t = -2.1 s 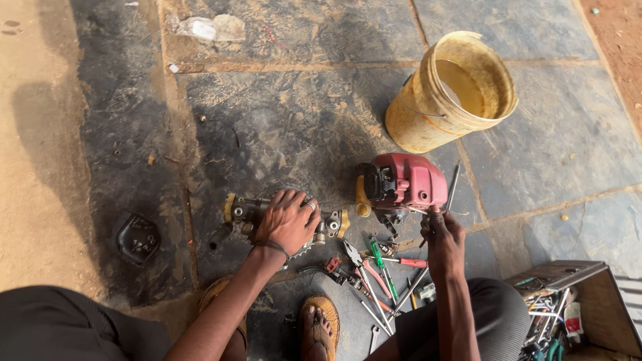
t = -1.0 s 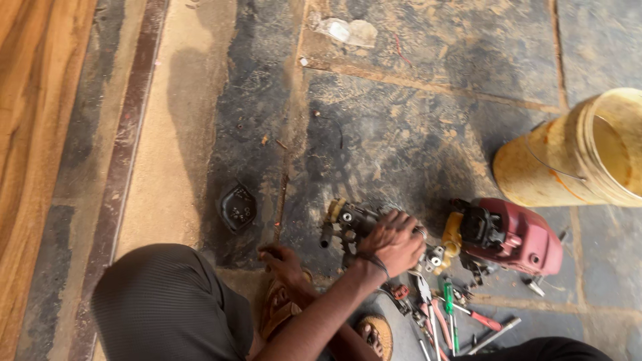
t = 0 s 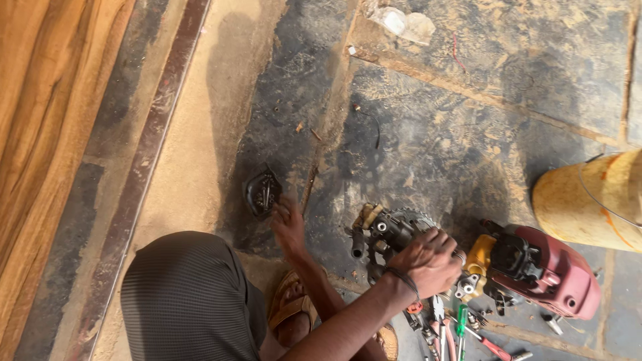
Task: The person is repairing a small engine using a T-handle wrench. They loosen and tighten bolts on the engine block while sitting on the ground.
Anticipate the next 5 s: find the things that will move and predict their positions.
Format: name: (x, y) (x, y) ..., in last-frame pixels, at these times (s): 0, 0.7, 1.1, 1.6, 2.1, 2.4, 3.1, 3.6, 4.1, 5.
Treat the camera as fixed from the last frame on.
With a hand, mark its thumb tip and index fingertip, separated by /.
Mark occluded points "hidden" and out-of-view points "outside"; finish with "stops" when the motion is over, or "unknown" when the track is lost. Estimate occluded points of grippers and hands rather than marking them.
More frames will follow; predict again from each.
metal pump assembly with brass ends: (413, 251) (417, 268) (424, 268) (418, 253) (398, 226) (388, 204) (403, 221) (412, 225) (416, 229) (420, 228)
long T-handle socket wrench: (442, 342) (442, 342) (442, 342) (442, 342) (442, 342) (442, 342) (442, 342) outside outside outside
left hand: (452, 271)/(444, 261) (462, 275)/(461, 256) (448, 291)/(453, 259) (460, 252)/(443, 229) (415, 185)/(391, 190) (377, 186)/(346, 201) (442, 240)/(439, 189) (450, 243)/(447, 193) (452, 249)/(453, 195) (456, 247)/(462, 197)
right hand: (273, 225)/(288, 192) outside/(335, 346) outside outside outside outside outside outside outside outside

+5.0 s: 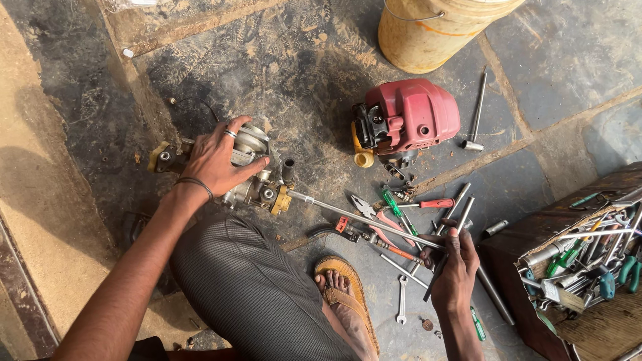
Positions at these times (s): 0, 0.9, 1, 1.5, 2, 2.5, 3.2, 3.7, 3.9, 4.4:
long T-handle socket wrench: (371, 222) (369, 219) (370, 218) (369, 221) (361, 243) (359, 233) (354, 229) (363, 206) (375, 181) (381, 182)
left hand: (267, 165)/(248, 118) (261, 161)/(245, 118) (261, 161)/(243, 116) (261, 161)/(244, 118) (257, 168)/(246, 125) (261, 170)/(248, 127) (263, 165)/(249, 123) (262, 159)/(237, 119) (251, 154)/(226, 121) (249, 152)/(223, 122)
right hand: (457, 231)/(442, 223) (436, 233)/(447, 241) (433, 232)/(444, 242) (432, 238)/(441, 252) (393, 275)/(393, 276) (422, 260)/(427, 237) (416, 243)/(414, 247) (464, 179)/(449, 209) (482, 163)/(456, 169) (487, 200)/(464, 196)

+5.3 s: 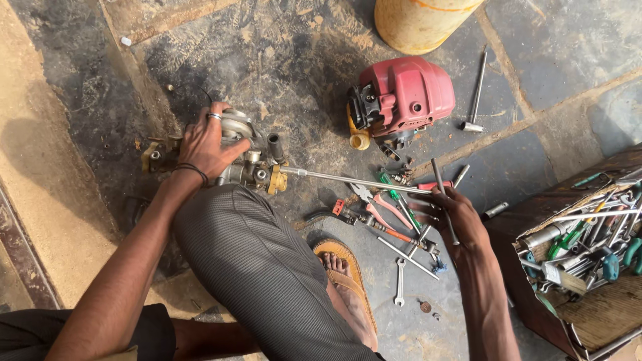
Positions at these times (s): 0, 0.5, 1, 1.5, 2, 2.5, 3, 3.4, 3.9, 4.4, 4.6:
long T-handle socket wrench: (366, 183) (371, 189) (361, 203) (360, 202) (357, 193) (361, 192) (366, 183) (368, 168) (366, 166) (366, 202) (373, 200)
right hand: (439, 193)/(429, 192) (435, 208)/(454, 197) (434, 230)/(423, 199) (426, 245)/(424, 215) (426, 213)/(422, 195) (433, 212)/(432, 186) (456, 174)/(442, 179) (472, 167)/(465, 154) (455, 187)/(435, 166) (430, 182)/(410, 196) (470, 189)/(437, 190)

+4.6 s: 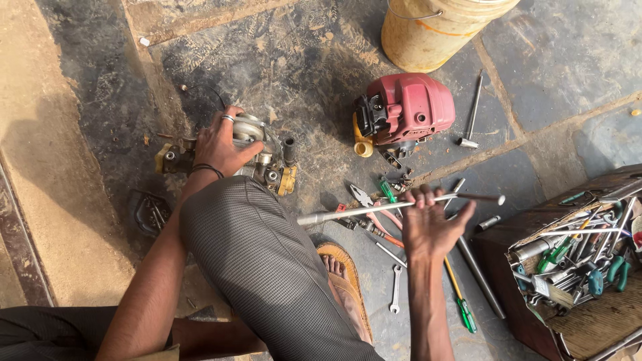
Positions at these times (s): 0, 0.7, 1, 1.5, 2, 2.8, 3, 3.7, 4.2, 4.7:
long T-handle socket wrench: (379, 208) (372, 194) (368, 207) (368, 204) (366, 211) (361, 220) (376, 203) (394, 153) (388, 174) (383, 176)
left hand: (261, 147)/(241, 112) (260, 144)/(242, 112) (261, 146)/(242, 113) (261, 146)/(243, 113) (261, 143)/(240, 112) (274, 133)/(243, 109) (274, 130)/(239, 107) (267, 121)/(219, 103) (264, 122)/(221, 108) (268, 127)/(233, 116)
right hand: (474, 201)/(442, 200) (468, 195)/(432, 205) (457, 213)/(428, 219) (444, 228)/(449, 214) (439, 215)/(433, 215) (422, 230)/(425, 238) (452, 189)/(448, 201) (500, 159)/(491, 155) (455, 156)/(445, 159) (483, 152)/(460, 170)

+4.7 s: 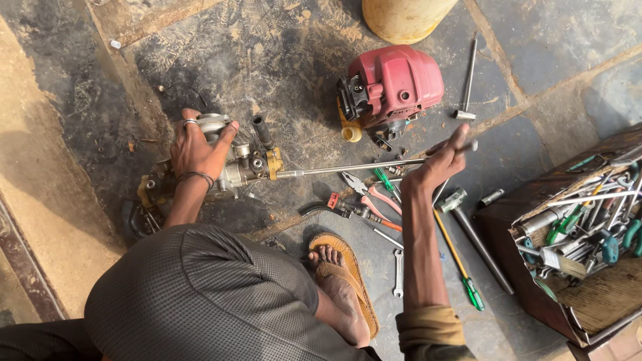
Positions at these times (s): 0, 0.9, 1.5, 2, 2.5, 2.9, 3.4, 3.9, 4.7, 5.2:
right hand: (466, 132)/(444, 152) (439, 134)/(433, 159) (462, 157)/(451, 138) (449, 152)/(434, 142) (438, 151)/(430, 154) (432, 166)/(427, 160) (442, 167)/(431, 153) (456, 157)/(436, 141) (440, 162)/(431, 158) (440, 163)/(425, 149)

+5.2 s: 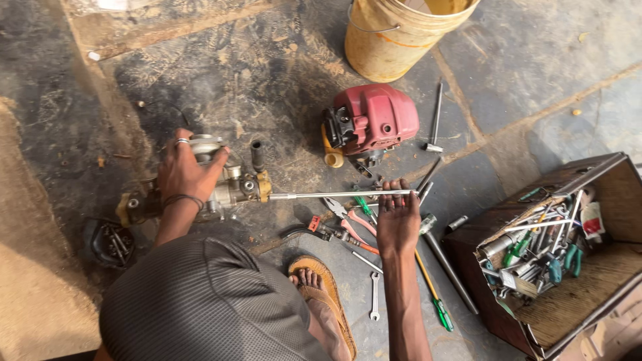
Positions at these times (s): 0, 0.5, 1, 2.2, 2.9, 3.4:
metal pump assembly with brass ends: (195, 187) (196, 186) (197, 186) (200, 183) (197, 183) (207, 180)
left hand: (229, 153)/(192, 141) (230, 154)/(193, 143) (228, 155)/(194, 138) (234, 165)/(208, 137) (234, 167)/(207, 137) (241, 162)/(208, 127)
right hand: (415, 193)/(401, 180) (430, 193)/(398, 179) (407, 197)/(395, 189) (439, 188)/(413, 188) (415, 181)/(403, 196) (426, 193)/(408, 177)

